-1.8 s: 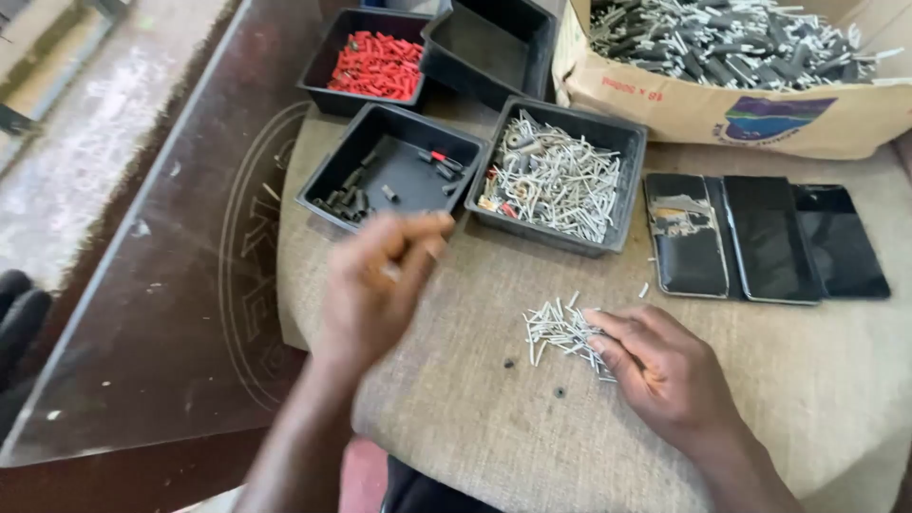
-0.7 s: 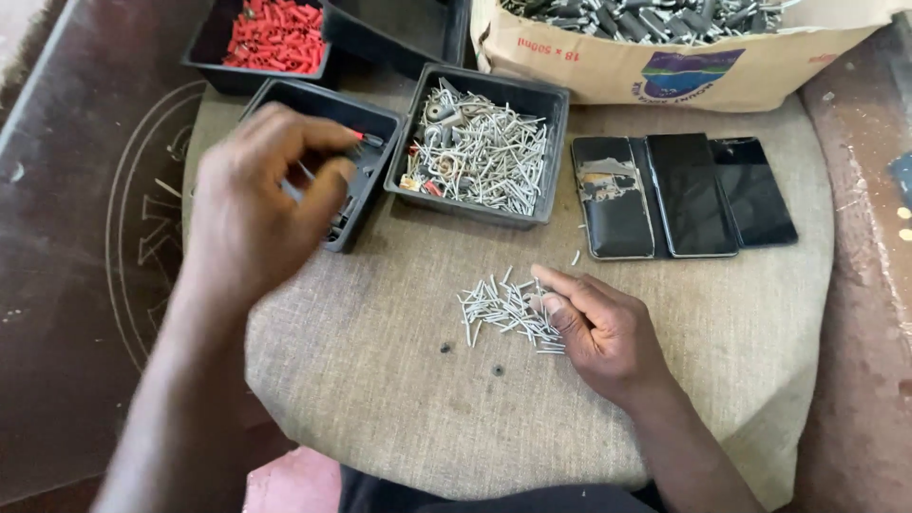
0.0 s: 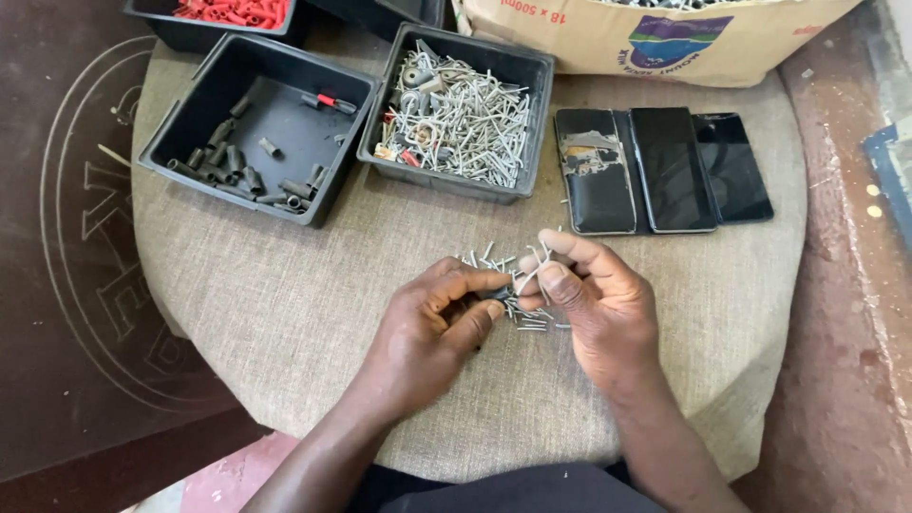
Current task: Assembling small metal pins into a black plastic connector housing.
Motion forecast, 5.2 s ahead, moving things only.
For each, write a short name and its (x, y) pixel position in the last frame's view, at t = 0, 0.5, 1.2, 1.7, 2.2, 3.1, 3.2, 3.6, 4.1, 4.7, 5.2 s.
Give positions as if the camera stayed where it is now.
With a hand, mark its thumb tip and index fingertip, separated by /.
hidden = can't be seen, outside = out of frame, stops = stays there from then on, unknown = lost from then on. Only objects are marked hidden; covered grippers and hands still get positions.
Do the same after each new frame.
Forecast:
black plastic connector housing: (493, 292) (486, 282) (480, 285) (477, 285) (478, 284) (476, 291) (474, 289) (476, 285) stops
small bunch of metal pins: (534, 268) (512, 275) (502, 283) (497, 283) (498, 284) (497, 291) (497, 290) (497, 285) (499, 287) (500, 282) (490, 286)
left hand: (498, 311)/(510, 280) (478, 297)/(495, 272) (477, 291)/(489, 268) (470, 292)/(484, 272) (471, 291)/(483, 268) (466, 298)/(484, 280) (467, 298)/(486, 280) (470, 295)/(485, 274) (458, 284)/(483, 266) (456, 282)/(480, 262) (457, 284)/(478, 271)
right hand: (546, 280)/(544, 239) (527, 289)/(520, 265) (513, 293)/(506, 273) (510, 293)/(496, 272) (507, 291)/(496, 276) (514, 291)/(494, 281) (515, 290)/(493, 282) (510, 292)/(499, 262) (520, 297)/(499, 267) (522, 291)/(496, 243) (507, 297)/(490, 273)

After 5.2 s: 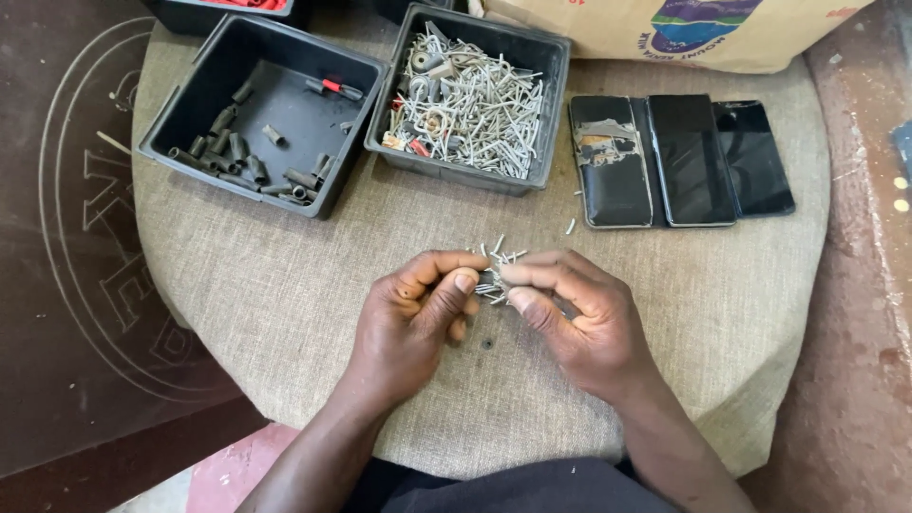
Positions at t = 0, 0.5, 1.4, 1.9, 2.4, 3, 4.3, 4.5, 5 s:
black plastic connector housing: (483, 276) (495, 293) (495, 262) (467, 254) (469, 257) (472, 261) (481, 271) stops
small bunch of metal pins: (502, 282) (520, 294) (523, 259) (494, 252) (496, 255) (498, 259) (508, 270) stops
left hand: (466, 280)/(489, 266) (480, 289)/(493, 280) (482, 272)/(495, 245) (455, 262)/(462, 234) (455, 265)/(462, 235) (457, 268)/(464, 240) (466, 280)/(479, 250) stops
right hand: (518, 293)/(501, 269) (515, 307)/(506, 272) (559, 263)/(541, 229) (521, 303)/(522, 282) (566, 285)/(551, 273) (546, 301)/(540, 285) (559, 280)/(546, 252) (542, 290)/(524, 267) (537, 287)/(521, 263)

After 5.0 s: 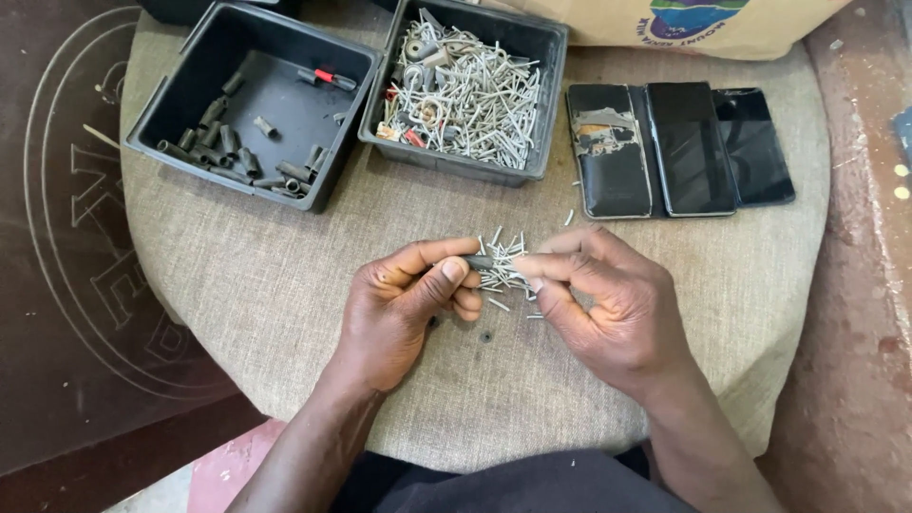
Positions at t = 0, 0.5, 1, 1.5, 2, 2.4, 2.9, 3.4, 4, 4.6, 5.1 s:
black plastic connector housing: (477, 262) (480, 264) (480, 265) (479, 265) (475, 261) (476, 261) (482, 267) (479, 264) (502, 273) (506, 290) (497, 282)
small bunch of metal pins: (503, 262) (502, 264) (502, 265) (503, 266) (506, 264) (509, 259) (509, 266) (507, 262) (525, 266) (531, 279) (522, 277)
left hand: (460, 270)/(475, 244) (463, 273)/(476, 246) (464, 276)/(476, 249) (462, 275)/(475, 246) (457, 271)/(470, 240) (458, 272)/(471, 242) (462, 271)/(475, 246) (460, 268)/(473, 243) (471, 283)/(500, 255) (485, 306)/(504, 274) (476, 289)/(491, 262)
right hand: (535, 279)/(517, 256) (515, 275)/(511, 258) (508, 275)/(505, 265) (521, 286)/(510, 258) (542, 280)/(537, 257) (550, 265)/(550, 247) (528, 273)/(523, 257) (513, 297)/(508, 249) (535, 270)/(521, 250) (534, 283)/(525, 266) (533, 284)/(525, 269)

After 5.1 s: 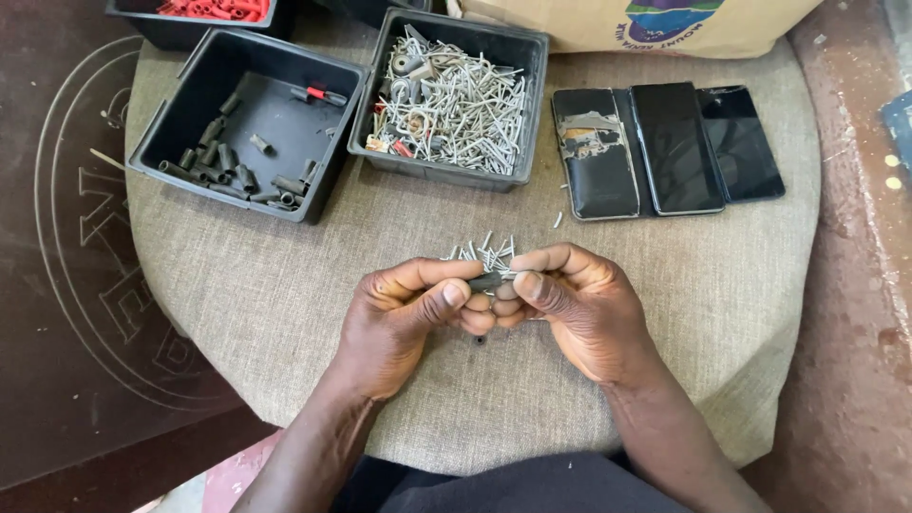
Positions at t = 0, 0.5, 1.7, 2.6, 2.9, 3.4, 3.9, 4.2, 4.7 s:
black plastic connector housing: (484, 282) (485, 283) (484, 280) (458, 262) (461, 263) (463, 265) (470, 270) (478, 276) (487, 284)
small bunch of metal pins: (509, 276) (509, 277) (514, 275) (487, 258) (491, 260) (491, 263) (500, 269) (507, 273) (511, 284)
left hand: (462, 289)/(477, 263) (462, 288)/(479, 265) (465, 289)/(475, 264) (438, 273)/(451, 245) (443, 273)/(456, 248) (444, 274)/(457, 250) (451, 281)/(465, 256) (463, 294)/(473, 261) (474, 300)/(485, 273)
right hand: (521, 283)/(513, 269) (516, 286)/(508, 270) (507, 290)/(511, 237) (576, 311)/(568, 294) (550, 309)/(547, 295) (535, 292)/(536, 292) (509, 279)/(511, 279) (543, 270)/(544, 269) (522, 291)/(526, 286)

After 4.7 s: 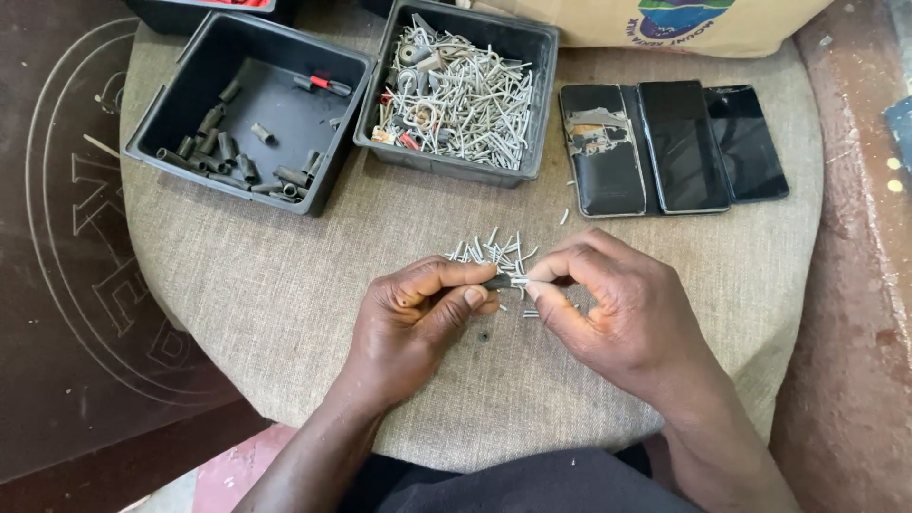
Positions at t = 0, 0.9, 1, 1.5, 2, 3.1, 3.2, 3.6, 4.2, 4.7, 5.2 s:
black plastic connector housing: (496, 282) (445, 246) (444, 247) (443, 251) (449, 254) (464, 261) (466, 263) (468, 266) (477, 271) hidden hidden
small bunch of metal pins: (520, 282) (473, 244) (474, 247) (472, 252) (478, 255) (493, 261) (494, 263) (494, 266) (506, 272) hidden hidden
left hand: (482, 298)/(494, 271) (424, 254)/(438, 232) (423, 254)/(437, 232) (424, 254)/(443, 234) (430, 255)/(446, 239) (443, 257)/(458, 245) (444, 260)/(462, 247) (448, 264)/(465, 254) (458, 276)/(474, 260) (440, 262)/(464, 232) (428, 258)/(447, 245)
right hand: (531, 289)/(535, 285) (541, 279)/(534, 280) (516, 297)/(526, 279) (520, 292)/(524, 290) (513, 272)/(518, 277) (504, 264)/(506, 240) (506, 272)/(500, 243) (503, 268)/(493, 244) (486, 301)/(484, 245) (642, 6)/(649, 7) outside

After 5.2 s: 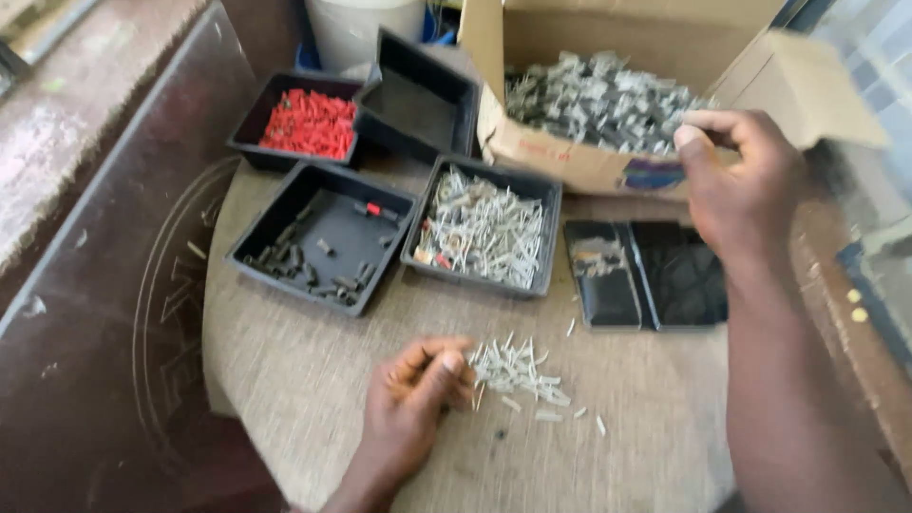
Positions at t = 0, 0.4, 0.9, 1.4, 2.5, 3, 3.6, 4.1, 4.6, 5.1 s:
black plastic connector housing: hidden hidden hidden hidden (477, 350) (468, 334) (464, 331) (448, 321) stops
left hand: (456, 359)/(472, 348) (396, 341)/(408, 324) (413, 356)/(425, 338) (280, 240)/(316, 242) (475, 361)/(486, 336) (470, 343)/(476, 323) (471, 340)/(474, 321) (448, 328)/(455, 308) (446, 334)/(457, 315) (449, 330)/(460, 315)
right hand: (692, 133)/(689, 123) (595, 318)/(592, 301) (558, 358)/(555, 343) (578, 347)/(579, 330) (552, 356)/(549, 349) (570, 353)/(572, 359) (581, 374)/(567, 346) (544, 362)/(535, 354) (511, 280)/(532, 241) (514, 280)/(507, 241)

